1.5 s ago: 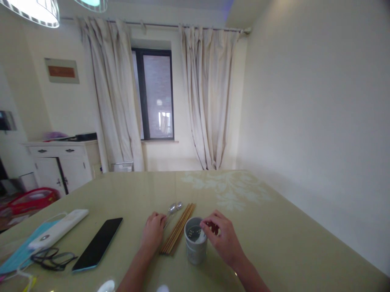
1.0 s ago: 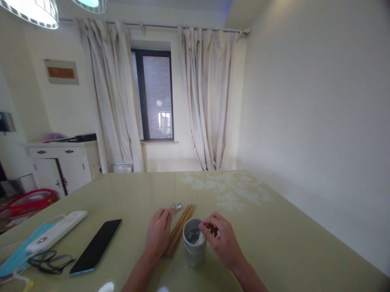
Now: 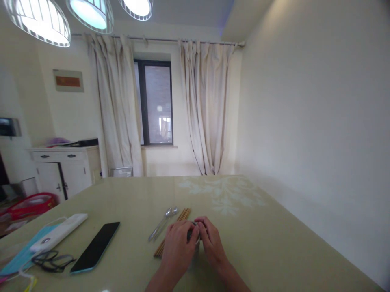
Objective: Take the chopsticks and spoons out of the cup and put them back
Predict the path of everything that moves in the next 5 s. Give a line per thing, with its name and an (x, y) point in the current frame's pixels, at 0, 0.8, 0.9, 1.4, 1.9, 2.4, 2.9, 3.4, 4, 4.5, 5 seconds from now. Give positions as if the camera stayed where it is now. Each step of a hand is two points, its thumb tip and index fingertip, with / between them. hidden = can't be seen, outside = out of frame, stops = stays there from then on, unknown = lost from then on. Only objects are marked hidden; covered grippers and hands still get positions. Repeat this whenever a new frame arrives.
gray cup: (196, 242) (188, 245) (188, 246) (188, 246) (188, 246) (193, 239) stops
white ceramic spoon: (177, 220) (155, 207) (157, 210) (160, 213) (162, 212) (159, 216) stops
left hand: (196, 226)/(197, 234) (158, 209)/(155, 207) (157, 213)/(155, 210) (160, 214)/(159, 214) (163, 210)/(162, 208) (177, 232)/(179, 224) (173, 231)/(176, 227) (174, 230)/(177, 225) (175, 231)/(180, 230) (174, 232)/(178, 234) (175, 232)/(176, 234)
right hand: (199, 222)/(193, 225) (199, 221)/(193, 227) (200, 222)/(192, 227) (198, 229)/(190, 225) (193, 247)/(191, 219) (188, 244)/(194, 219) (191, 241)/(198, 214) (189, 247)/(198, 214) (194, 248)/(200, 213) (193, 246)/(199, 214) (192, 244)/(197, 217)

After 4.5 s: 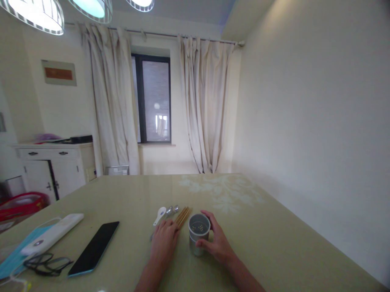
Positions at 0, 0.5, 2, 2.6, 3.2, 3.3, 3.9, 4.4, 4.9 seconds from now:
wooden chopstick: hidden hidden hidden (177, 209) (208, 180) (208, 181) (194, 214) (193, 218) (192, 218)
wooden chopstick: hidden hidden hidden hidden (175, 243) (175, 243) (169, 251) (179, 207) (194, 191)
left hand: (176, 231)/(179, 232) (176, 230)/(178, 232) (176, 233)/(177, 233) (176, 215)/(177, 214) (194, 188)/(195, 196) (190, 191)/(190, 199) (186, 226)/(185, 223) (184, 196)/(182, 201) (200, 189)/(200, 192)
right hand: (197, 244)/(201, 212) (195, 242)/(199, 215) (189, 246)/(193, 216) (210, 220)/(205, 208) (221, 168)/(217, 169) (227, 166)/(223, 166) (195, 194)/(196, 201) (192, 198)/(195, 211) (203, 176)/(201, 180)

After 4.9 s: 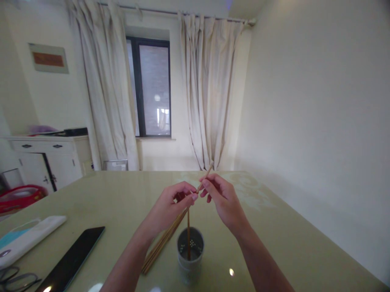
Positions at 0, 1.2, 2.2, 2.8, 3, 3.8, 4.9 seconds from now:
wooden chopstick: (190, 200) (193, 224) stops
wooden chopstick: hidden hidden (189, 190) (203, 214) (200, 218) (196, 224) (192, 226)
left hand: (199, 195)/(198, 198) (178, 227)/(175, 228) (194, 189)/(192, 193) (169, 224)/(171, 222) (168, 228)/(172, 224) (173, 233)/(173, 225) (195, 197)/(194, 205)
right hand: (202, 179)/(200, 183) (192, 198)/(193, 209) (208, 176)/(204, 176) (207, 183)/(208, 191) (202, 188)/(200, 198) (195, 200)/(195, 211) (215, 176)/(212, 180)

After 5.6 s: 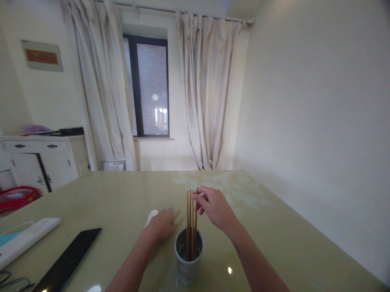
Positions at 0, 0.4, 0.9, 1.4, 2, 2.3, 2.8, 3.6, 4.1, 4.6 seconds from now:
wooden chopstick: hidden (169, 212) (183, 203) (206, 209) (201, 218) (198, 223) hidden hidden hidden hidden
wooden chopstick: hidden (158, 240) (158, 240) (158, 240) (171, 223) (166, 221) (190, 203) (188, 221) (187, 223) hidden
left hand: (171, 226)/(172, 225) (177, 198)/(175, 203) (192, 192)/(190, 196) (173, 210)/(174, 214) (166, 226)/(170, 225) (172, 205)/(173, 208) (200, 196)/(200, 197) (164, 211)/(166, 212) (168, 214)/(170, 216) (170, 187)/(167, 192)
right hand: (193, 196)/(195, 203) (194, 195)/(196, 206) (203, 180)/(199, 183) (215, 174)/(213, 180) (203, 188)/(199, 194) (199, 197)/(197, 202) (201, 184)/(200, 188) (190, 198)/(190, 208) (187, 201)/(189, 211) (193, 188)/(195, 199)

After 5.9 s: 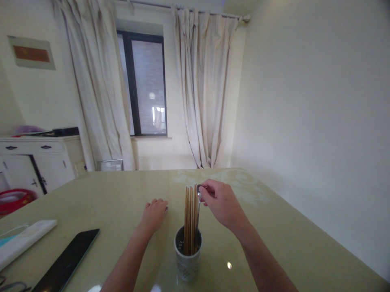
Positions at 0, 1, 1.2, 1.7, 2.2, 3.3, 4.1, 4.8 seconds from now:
white ceramic spoon: (149, 218) (149, 218) (149, 218) (149, 218) (156, 212) (190, 209) (198, 237) (204, 238)
metal spoon: (199, 209) (198, 222) (200, 220) (200, 220) (200, 220) (200, 220) (200, 220) (203, 219)
metal spoon: hidden (164, 210) (172, 208) (194, 209) (190, 228) (192, 232) stops
left hand: (163, 210)/(167, 210) (168, 185)/(169, 187) (172, 183)/(173, 182) (177, 184)/(179, 184) (153, 215)/(158, 209) (189, 186)/(188, 184) (199, 252)/(182, 215) (200, 266)/(198, 229)
right hand: (201, 189)/(199, 195) (199, 204)/(202, 210) (194, 192)/(196, 197) (193, 196)/(191, 197) (188, 212)/(185, 214) (192, 192)/(190, 194) (202, 226)/(201, 225) (208, 232)/(204, 210)

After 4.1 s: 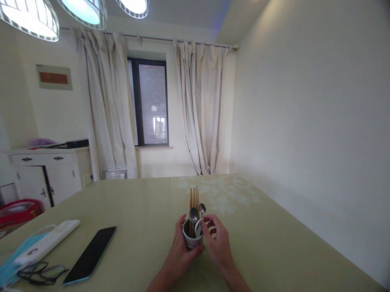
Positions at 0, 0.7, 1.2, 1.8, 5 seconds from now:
gray cup: (193, 238) (195, 241) (197, 242) (197, 242) (234, 211)
metal spoon: (202, 214) (203, 213) (205, 215) (203, 214) (240, 195)
left hand: (200, 243)/(185, 214) (201, 256)/(199, 226) (201, 258)/(198, 227) (202, 260)/(199, 226) (201, 251)/(202, 242)
right hand: (202, 219)/(201, 220) (207, 224)/(204, 208) (205, 209)/(203, 211) (204, 212)/(201, 217) (177, 245)/(180, 250)

